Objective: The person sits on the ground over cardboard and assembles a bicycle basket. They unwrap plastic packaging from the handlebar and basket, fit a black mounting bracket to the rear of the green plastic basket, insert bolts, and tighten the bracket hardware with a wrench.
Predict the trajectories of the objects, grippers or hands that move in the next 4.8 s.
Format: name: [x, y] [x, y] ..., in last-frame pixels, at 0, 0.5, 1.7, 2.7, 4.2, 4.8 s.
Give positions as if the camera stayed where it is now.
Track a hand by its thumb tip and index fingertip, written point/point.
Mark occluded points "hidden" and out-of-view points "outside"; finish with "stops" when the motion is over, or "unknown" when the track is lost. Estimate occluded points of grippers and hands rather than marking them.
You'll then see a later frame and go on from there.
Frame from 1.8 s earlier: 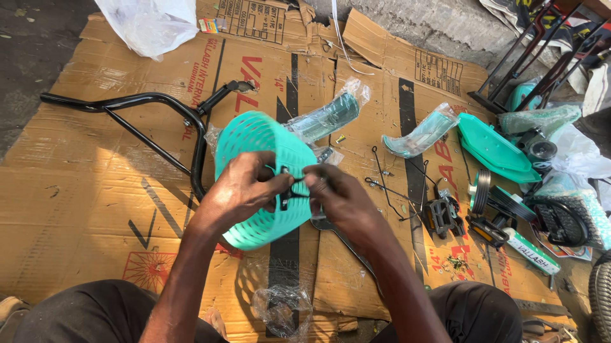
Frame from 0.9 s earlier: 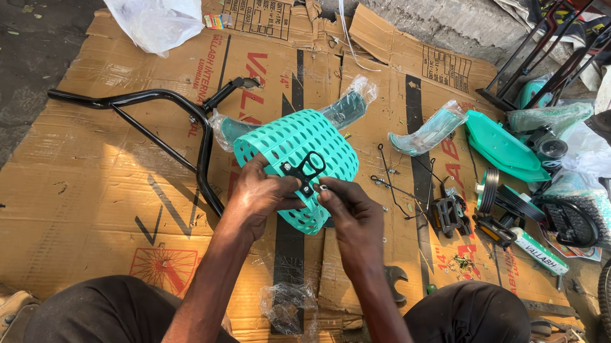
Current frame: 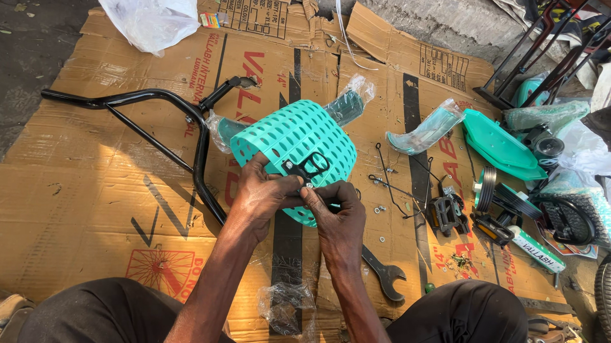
green perforated plastic basket: [296, 153] [293, 152] [288, 172] [285, 182] [267, 175] [281, 183]
black mounting bracket with ring: [306, 169] [305, 167] [299, 181] [313, 208] [275, 180] [294, 192]
small silver nut: [309, 186] [306, 185] [284, 194] hidden [278, 162] [301, 173]
left hand: [299, 179]/[294, 155] [297, 179]/[292, 156] [288, 152]/[290, 162] [316, 188]/[315, 193] [261, 209]/[262, 185] [271, 215]/[282, 184]
right hand: [302, 194]/[313, 198] [302, 200]/[316, 190] [349, 189]/[356, 180] [325, 203]/[325, 197] [475, 268]/[469, 245] [512, 332]/[518, 341]

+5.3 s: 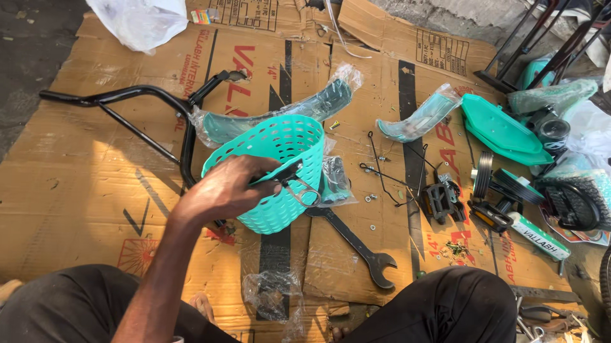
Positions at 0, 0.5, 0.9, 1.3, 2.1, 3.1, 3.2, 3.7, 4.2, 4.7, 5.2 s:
green perforated plastic basket: [267, 171] [269, 171] [263, 171] [263, 170] [266, 170] [262, 172] [266, 175] [267, 178] [264, 172] [271, 177] [279, 165]
black mounting bracket with ring: [296, 185] [303, 193] [293, 194] [298, 188] [307, 196] [298, 196] [298, 200] [288, 198] [299, 193] [307, 205] [267, 161]
slim silver wrench: hidden hidden hidden [336, 181] [348, 116] [341, 126] [344, 159] [328, 190] [351, 134] [355, 140] [368, 130]
left hand: [281, 189]/[283, 171] [286, 191]/[299, 167] [287, 180]/[287, 165] [287, 175]/[288, 166] [295, 179]/[296, 172] [285, 182]/[288, 172] [285, 181]/[293, 168] [279, 181]/[283, 165] [285, 182]/[290, 170] [292, 192]/[303, 182] [270, 163]/[273, 160]

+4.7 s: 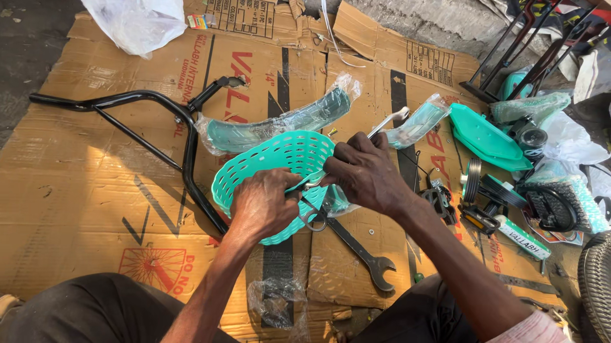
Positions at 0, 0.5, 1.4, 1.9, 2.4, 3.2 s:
green perforated plastic basket: [275, 183] [282, 171] [276, 149] [263, 122] [268, 125] [249, 122]
black mounting bracket with ring: [310, 211] [271, 168] [283, 180] [279, 172] [280, 171] [267, 173]
small silver nut: hidden hidden hidden [292, 176] [293, 175] [280, 176]
slim silver wrench: [357, 148] [372, 138] [330, 183] [289, 223] [348, 177] [279, 219]
left hand: [296, 198]/[305, 188] [274, 169]/[276, 166] [279, 175]/[278, 166] [282, 166]/[277, 161] [281, 165]/[281, 159] [268, 168]/[262, 162]
right hand: [329, 185]/[332, 172] [344, 168]/[346, 157] [305, 190]/[308, 188] [293, 200]/[290, 204] [317, 176]/[321, 179] [280, 189]/[268, 215]

